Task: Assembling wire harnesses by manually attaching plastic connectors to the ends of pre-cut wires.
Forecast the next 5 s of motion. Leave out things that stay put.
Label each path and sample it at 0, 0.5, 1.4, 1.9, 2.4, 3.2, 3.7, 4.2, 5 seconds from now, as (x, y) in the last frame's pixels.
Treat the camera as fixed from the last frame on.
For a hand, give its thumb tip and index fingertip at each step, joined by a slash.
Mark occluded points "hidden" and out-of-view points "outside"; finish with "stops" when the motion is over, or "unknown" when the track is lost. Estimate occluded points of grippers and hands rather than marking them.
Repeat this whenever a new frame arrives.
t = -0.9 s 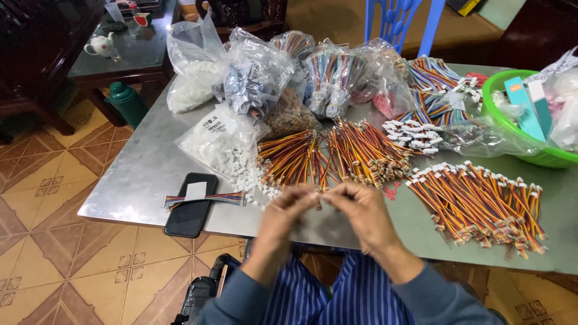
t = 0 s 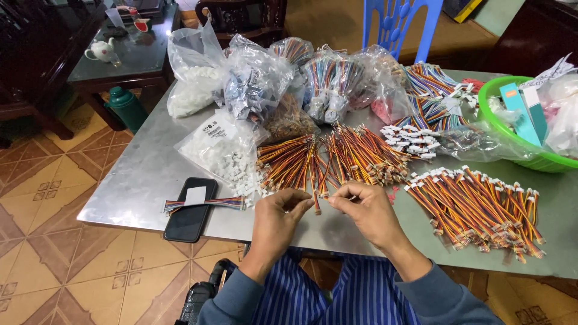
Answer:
left hand: (316, 202)/(314, 199) (316, 198)/(319, 193) (318, 200)/(322, 195) (319, 201)/(322, 196) (320, 205)/(324, 196) (320, 206)/(325, 196) (320, 205)/(324, 197) (319, 205)/(321, 198) (319, 199)/(323, 202)
right hand: (329, 201)/(329, 204) (330, 201)/(329, 204) (332, 206)/(329, 209) (329, 207)/(327, 211) (328, 210)/(327, 212) (331, 208)/(327, 211) (327, 214)/(330, 215) (326, 209)/(326, 206) (327, 206)/(320, 207)

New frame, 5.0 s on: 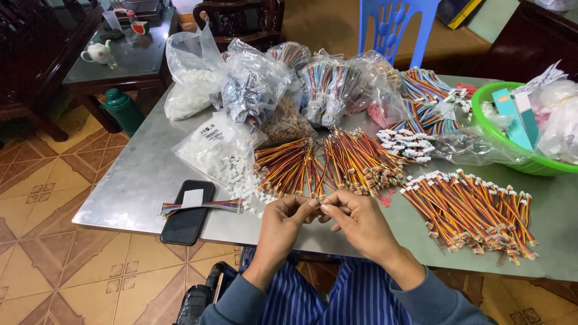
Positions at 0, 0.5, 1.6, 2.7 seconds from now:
left hand: (316, 201)/(320, 205) (311, 204)/(313, 213) (293, 211)/(297, 202) (318, 206)/(320, 220)
right hand: (324, 208)/(317, 210) (317, 213)/(318, 217) (354, 180)/(352, 185) (315, 206)/(313, 207)

